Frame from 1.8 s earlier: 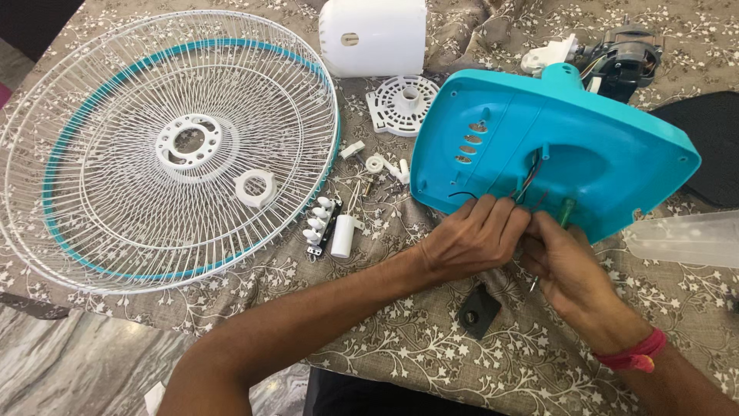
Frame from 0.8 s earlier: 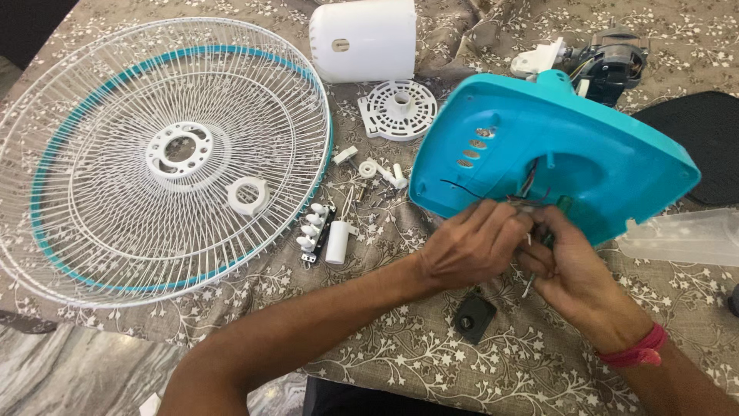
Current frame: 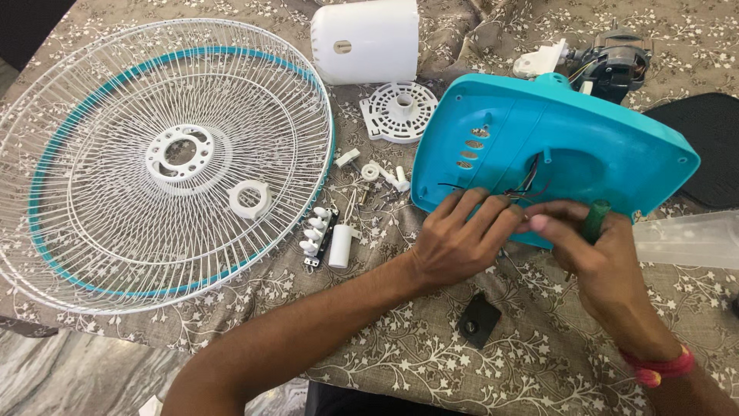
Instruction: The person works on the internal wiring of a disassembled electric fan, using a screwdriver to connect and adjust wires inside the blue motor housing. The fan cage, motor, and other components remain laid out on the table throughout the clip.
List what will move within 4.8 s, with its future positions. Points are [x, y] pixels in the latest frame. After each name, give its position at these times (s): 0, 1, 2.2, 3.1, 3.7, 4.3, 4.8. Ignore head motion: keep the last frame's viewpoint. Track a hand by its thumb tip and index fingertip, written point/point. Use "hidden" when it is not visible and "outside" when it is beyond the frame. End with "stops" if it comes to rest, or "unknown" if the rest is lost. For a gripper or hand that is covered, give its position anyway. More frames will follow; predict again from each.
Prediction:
green-handled screwdriver: [591, 228] [560, 230] [568, 231] [568, 246] [555, 239] [566, 236] [574, 248]
left hand: [512, 225]/[511, 207] [497, 221]/[509, 212] [516, 235]/[516, 228] [494, 222]/[499, 221] [501, 235]/[520, 223] [492, 223]/[502, 218] [501, 219]/[507, 216]
right hand: [537, 218]/[527, 212] [521, 225]/[526, 212] [536, 216]/[532, 236] [525, 229]/[529, 215] [532, 220]/[535, 233] [533, 212]/[543, 252] [525, 225]/[533, 214]

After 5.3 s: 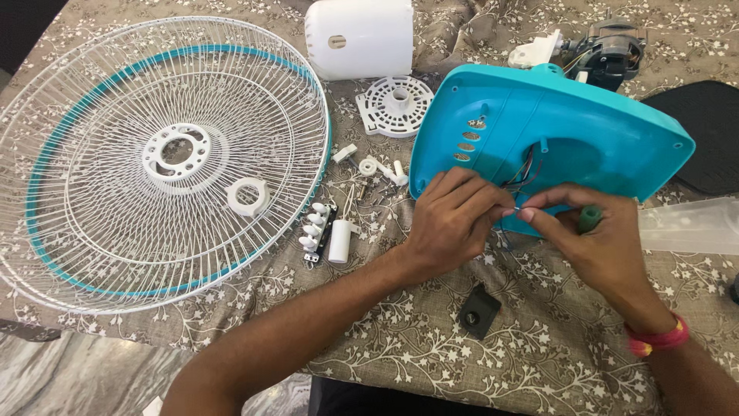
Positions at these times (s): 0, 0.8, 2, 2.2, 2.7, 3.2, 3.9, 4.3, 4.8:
green-handled screwdriver: [587, 221] [563, 228] [569, 252] [569, 254] [567, 228] [564, 231] [541, 234] [563, 237] [562, 216]
left hand: [501, 208]/[502, 206] [502, 212]/[505, 206] [458, 208]/[470, 186] [464, 220]/[451, 217] [507, 250]/[512, 254] [499, 248]/[499, 242] [503, 240]/[510, 224] [493, 237]/[497, 227] [487, 238]/[495, 229]
right hand: [529, 217]/[529, 211] [527, 212]/[531, 208] [534, 270]/[545, 257] [541, 272]/[551, 255] [519, 240]/[520, 235] [514, 243]/[512, 229] [503, 244]/[516, 232] [514, 248]/[527, 239] [575, 196]/[573, 225]

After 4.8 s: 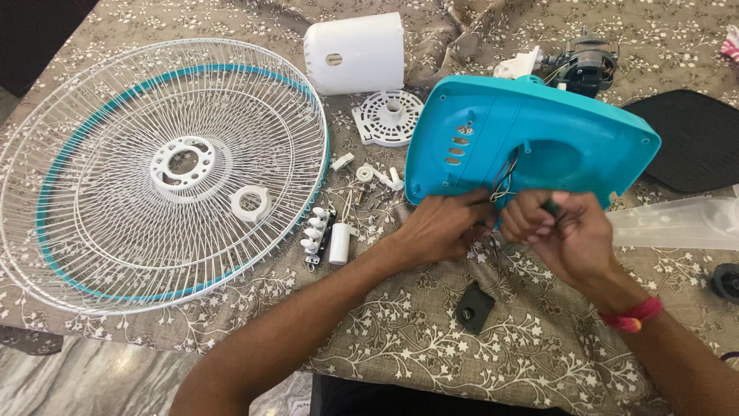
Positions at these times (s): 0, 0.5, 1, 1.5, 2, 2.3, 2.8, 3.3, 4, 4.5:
green-handled screwdriver: [546, 210] [548, 216] [547, 214] [541, 217] [533, 217] [535, 218] [519, 229] [525, 227] hidden hidden
bundle of thin fan wires: [502, 192] [501, 192] [501, 192] [501, 191] [503, 191] [501, 186] [509, 165] [506, 187] hidden hidden
left hand: [480, 236]/[486, 227] [485, 236]/[488, 224] [485, 235]/[487, 225] [486, 236]/[488, 224] [483, 246]/[482, 235] [504, 249]/[493, 243] [507, 249]/[506, 234] [505, 250]/[510, 241] [504, 252]/[501, 235] [513, 253]/[505, 234]
right hand: [557, 191]/[557, 219] [555, 188]/[562, 224] [550, 187]/[559, 224] [543, 190]/[555, 227] [534, 187]/[545, 224] [539, 190]/[547, 225] [529, 195]/[517, 225] [700, 204]/[567, 166] [494, 165]/[546, 193] [504, 189]/[551, 206]

